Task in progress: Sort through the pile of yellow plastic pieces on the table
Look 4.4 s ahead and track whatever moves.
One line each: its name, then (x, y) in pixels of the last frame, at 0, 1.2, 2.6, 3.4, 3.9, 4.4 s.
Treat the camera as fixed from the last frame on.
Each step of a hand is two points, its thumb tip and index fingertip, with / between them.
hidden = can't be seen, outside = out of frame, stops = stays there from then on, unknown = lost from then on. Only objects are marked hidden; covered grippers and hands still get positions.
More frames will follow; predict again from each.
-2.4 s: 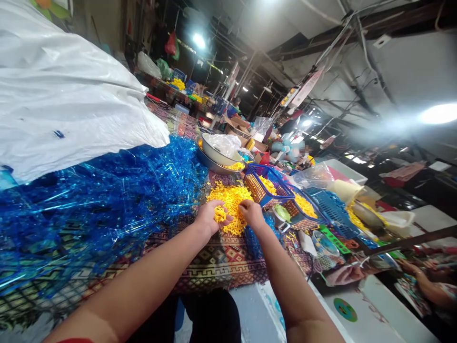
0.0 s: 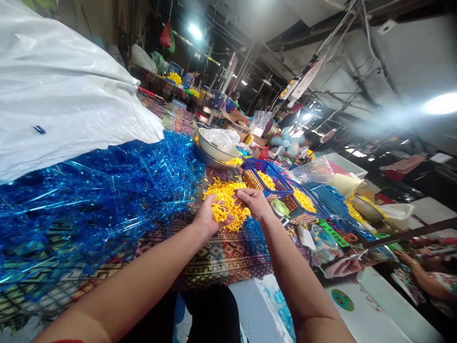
right hand: (239, 192)/(237, 192) (244, 199)/(245, 197) (243, 199)/(244, 200) (224, 203)/(225, 203) (235, 239)/(232, 239) (237, 251)/(233, 254)

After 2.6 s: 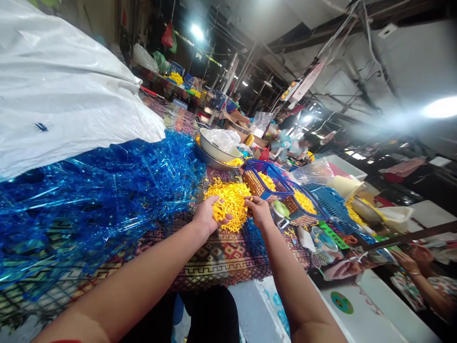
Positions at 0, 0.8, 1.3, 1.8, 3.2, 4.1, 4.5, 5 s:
left hand: (219, 197)/(222, 200) (219, 199)/(223, 200) (219, 196)/(222, 200) (225, 198)/(227, 201) (264, 166)/(260, 172) (192, 168)/(192, 176) (180, 159)/(183, 167) (191, 170)/(194, 179)
right hand: (245, 199)/(245, 200) (225, 203)/(226, 203) (236, 239)/(233, 239) (238, 252)/(234, 255) (241, 251)/(236, 254) (233, 243)/(232, 243) (209, 196)/(208, 194) (222, 194)/(226, 196)

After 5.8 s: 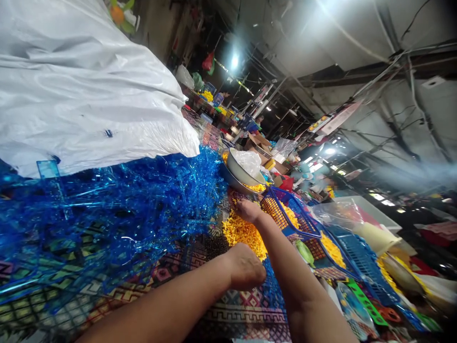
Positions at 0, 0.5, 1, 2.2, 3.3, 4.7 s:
handful of yellow plastic pieces: hidden hidden hidden hidden (232, 226) (225, 218)
left hand: (256, 276)/(251, 280) (271, 305)/(263, 308) (265, 295)/(260, 302) (237, 208)/(237, 216) (235, 216)/(235, 216) (227, 209)/(227, 209)
right hand: (237, 212)/(237, 210) (234, 201)/(233, 202) (253, 214)/(253, 217) (264, 230)/(266, 231) (268, 231)/(266, 228) (252, 230)/(252, 229)

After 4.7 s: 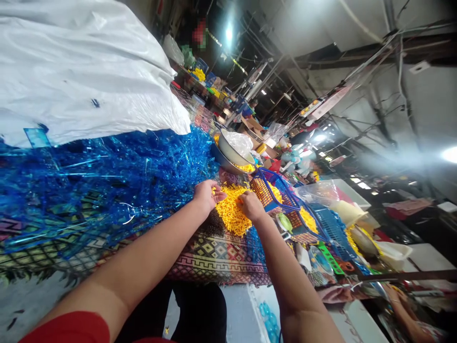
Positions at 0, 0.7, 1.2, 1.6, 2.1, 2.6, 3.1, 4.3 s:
handful of yellow plastic pieces: (214, 191) (219, 199) (221, 201) (222, 202) (223, 202) (223, 204) (224, 206) (222, 200)
left hand: (216, 183)/(216, 184) (224, 191)/(224, 191) (227, 193)/(225, 193) (227, 194)/(226, 194) (227, 195)/(227, 194) (229, 196)/(228, 196) (229, 198)/(228, 198) (226, 191)/(226, 192)
right hand: (239, 203)/(239, 203) (250, 203)/(249, 202) (248, 209)/(245, 207) (254, 206)/(251, 207) (252, 210)/(250, 211) (252, 212)/(249, 213) (253, 211)/(252, 213) (246, 216)/(244, 214)

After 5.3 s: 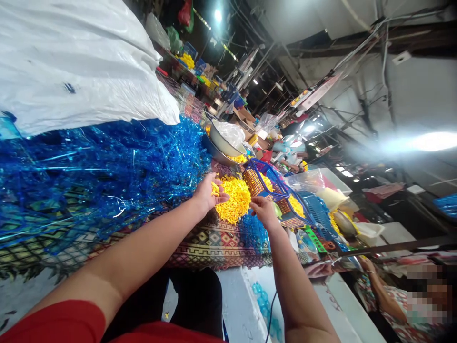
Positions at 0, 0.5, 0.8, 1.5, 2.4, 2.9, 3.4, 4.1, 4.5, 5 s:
handful of yellow plastic pieces: (215, 189) (209, 183) (217, 192) (205, 180) (204, 176) (209, 182) (217, 192) (215, 190) (216, 193) (208, 179)
left hand: (215, 173)/(220, 180) (206, 167)/(214, 174) (216, 175)/(220, 183) (204, 167)/(207, 171) (203, 164)/(206, 167) (210, 170)/(212, 173) (217, 178)/(219, 182) (217, 179)/(215, 178) (221, 182)/(220, 182) (211, 169)/(209, 168)
right hand: (249, 202)/(250, 200) (245, 200)/(246, 201) (238, 194)/(238, 194) (232, 195)/(230, 198) (226, 187)/(225, 189) (243, 193)/(240, 192) (240, 183)/(237, 182) (242, 194)/(237, 190) (242, 191)/(239, 188) (230, 201)/(226, 197)

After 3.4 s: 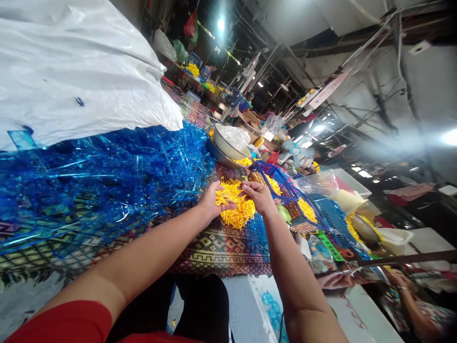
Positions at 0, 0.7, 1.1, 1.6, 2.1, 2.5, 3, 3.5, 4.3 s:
handful of yellow plastic pieces: (221, 197) (218, 195) (220, 198) (211, 185) (210, 184) (213, 188) (219, 195) (216, 193) (209, 180)
left hand: (220, 183)/(223, 188) (220, 184)/(219, 183) (224, 187)/(223, 188) (214, 174)/(212, 173) (212, 174)/(210, 173) (217, 179)/(215, 178) (221, 184)/(221, 185) (218, 181)/(218, 183) (210, 171)/(209, 171)
right hand: (243, 188)/(241, 187) (246, 199)/(242, 195) (247, 196)/(244, 193) (235, 206)/(230, 202) (246, 196)/(245, 194) (250, 195)/(249, 194) (241, 188)/(238, 186) (241, 199)/(238, 199) (242, 192)/(237, 192)

